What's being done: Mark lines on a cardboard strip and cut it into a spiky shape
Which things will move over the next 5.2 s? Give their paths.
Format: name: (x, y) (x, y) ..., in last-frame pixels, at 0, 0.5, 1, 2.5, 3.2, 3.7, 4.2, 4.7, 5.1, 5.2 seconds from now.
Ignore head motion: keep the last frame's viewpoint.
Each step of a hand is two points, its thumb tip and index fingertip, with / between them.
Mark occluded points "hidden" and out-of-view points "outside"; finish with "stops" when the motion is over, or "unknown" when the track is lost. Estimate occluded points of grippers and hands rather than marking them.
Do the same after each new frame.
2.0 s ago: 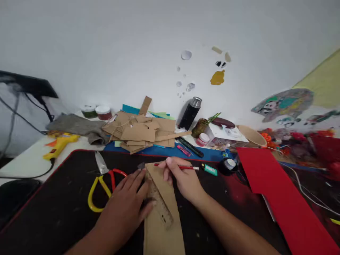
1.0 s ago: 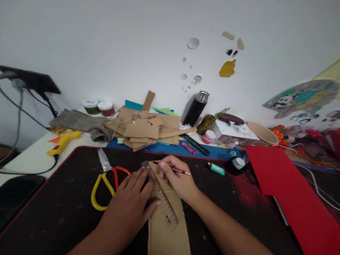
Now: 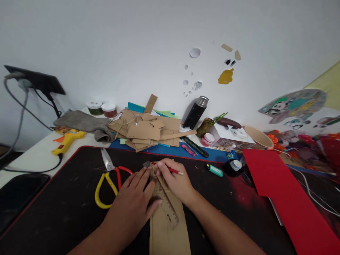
red pencil: (168, 169) (167, 169) (168, 169) (173, 175) (175, 177) (187, 164) (187, 162) stops
clear plastic ruler: (161, 195) (161, 194) (161, 195) (160, 194) (160, 194) (160, 194) (162, 200) (161, 200) (165, 203) (166, 202)
left hand: (156, 194)/(157, 177) (156, 195)/(157, 177) (156, 195)/(156, 177) (156, 194)/(155, 178) (156, 194)/(155, 179) (158, 194)/(155, 179) (157, 196)/(152, 185) (158, 202)/(159, 199) (159, 211)/(162, 211) (158, 206)/(163, 204)
right hand: (159, 162)/(158, 175) (158, 162)/(157, 175) (158, 162)/(157, 175) (164, 165)/(162, 180) (164, 168)/(167, 185) (179, 154)/(173, 165) (179, 153)/(175, 160) (177, 154)/(174, 160) stops

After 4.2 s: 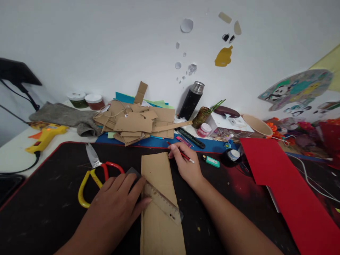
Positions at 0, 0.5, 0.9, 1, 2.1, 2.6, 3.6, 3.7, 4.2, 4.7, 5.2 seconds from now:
clear plastic ruler: (155, 196) (154, 196) (158, 199) (158, 198) (161, 201) (151, 203) (151, 201) (150, 203) (146, 199) (141, 196) (144, 196)
left hand: (148, 192)/(144, 180) (149, 198)/(152, 195) (151, 207)/(155, 207) (149, 203)/(155, 200) (152, 201)/(156, 193) (152, 205)/(156, 200) (148, 195)/(150, 176) (149, 197)/(149, 175) (148, 193)/(150, 171) (144, 192)/(148, 168) (144, 192)/(151, 168)

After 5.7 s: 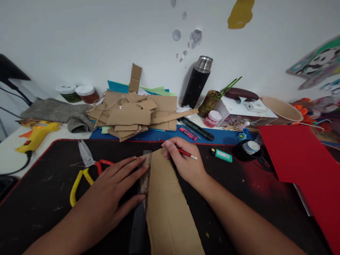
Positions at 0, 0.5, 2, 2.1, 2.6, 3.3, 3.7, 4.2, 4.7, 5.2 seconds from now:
red pencil: (178, 149) (179, 149) (178, 150) (177, 150) (178, 157) (176, 165) stops
right hand: (166, 141)/(163, 151) (166, 142)/(163, 150) (165, 142)/(164, 152) (164, 142)/(163, 151) (165, 146)/(161, 157) (162, 155)/(159, 165) (161, 155)/(159, 168) (162, 156)/(159, 170) (162, 155)/(159, 167) (160, 155)/(157, 165)

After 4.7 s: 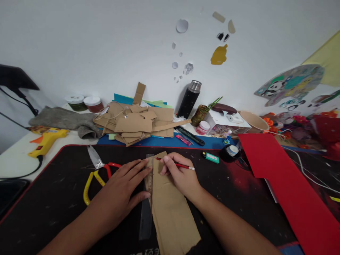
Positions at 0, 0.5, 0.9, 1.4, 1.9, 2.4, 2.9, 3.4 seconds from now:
red pencil: (175, 164) (175, 164) (173, 164) (173, 164) (172, 165) (172, 171) (174, 171) (177, 167)
right hand: (164, 156)/(161, 167) (163, 156)/(160, 165) (161, 155)/(160, 166) (160, 156)/(159, 165) (162, 156)/(159, 169) (161, 161)/(158, 176) (162, 161)/(159, 178) (166, 155)/(162, 170)

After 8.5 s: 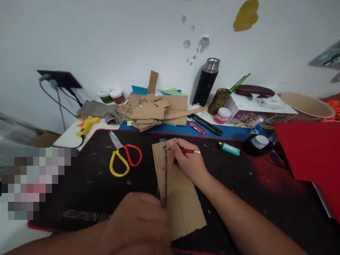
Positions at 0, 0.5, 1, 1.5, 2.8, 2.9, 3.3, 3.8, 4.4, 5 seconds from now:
red pencil: (182, 150) (182, 150) (182, 149) (177, 154) (179, 154) (180, 153) (184, 150) (184, 150) (187, 147) (188, 146)
clear plastic ruler: hidden (160, 174) (163, 173) (159, 170) (154, 167) (153, 167) (152, 162) (160, 168) (176, 182) (166, 182)
brown cardboard strip: (176, 188) (176, 188) (176, 188) (172, 189) (170, 188) (170, 188) (170, 188) (170, 188) (170, 188) (160, 186)
right hand: (169, 142)/(167, 151) (170, 139)/(168, 151) (171, 138)/(168, 151) (166, 142)/(161, 155) (168, 141)/(163, 154) (170, 139)/(166, 153) (174, 136)/(169, 149) (172, 136)/(168, 149) (177, 133)/(172, 146) (179, 131)/(174, 145)

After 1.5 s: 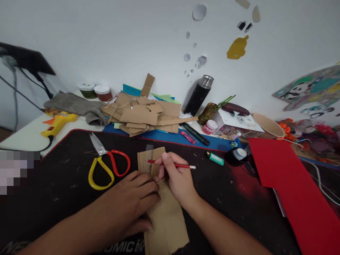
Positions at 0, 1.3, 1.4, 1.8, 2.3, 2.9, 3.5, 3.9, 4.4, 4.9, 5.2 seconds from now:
red pencil: (172, 164) (173, 165) (175, 163) (178, 160) (178, 160) (181, 157) (183, 156) (184, 156) (183, 155) (188, 151) (188, 152)
clear plastic ruler: (149, 181) (143, 177) (143, 177) (143, 172) (151, 179) (166, 192) (157, 194) (155, 194) (161, 195) (160, 189) (160, 188)
brown cardboard strip: (162, 200) (160, 200) (160, 200) (160, 200) (160, 200) (160, 200) (149, 198) stops
left hand: (157, 223)/(162, 205) (144, 214)/(156, 195) (143, 219)/(156, 198) (143, 199)/(157, 194) (144, 188)/(155, 184) (155, 228)/(177, 213) (141, 229)/(165, 215) (144, 193)/(163, 188) (155, 196)/(162, 188) (152, 186)/(158, 169) (151, 186)/(157, 169)
right hand: (162, 151)/(154, 165) (164, 151)/(156, 164) (166, 149)/(159, 163) (170, 146)/(163, 158) (169, 146)/(162, 159) (173, 143)/(166, 155) (175, 141)/(167, 155) (176, 141)/(168, 154) (175, 141)/(167, 155) (183, 137)/(174, 149) (181, 137)/(173, 150)

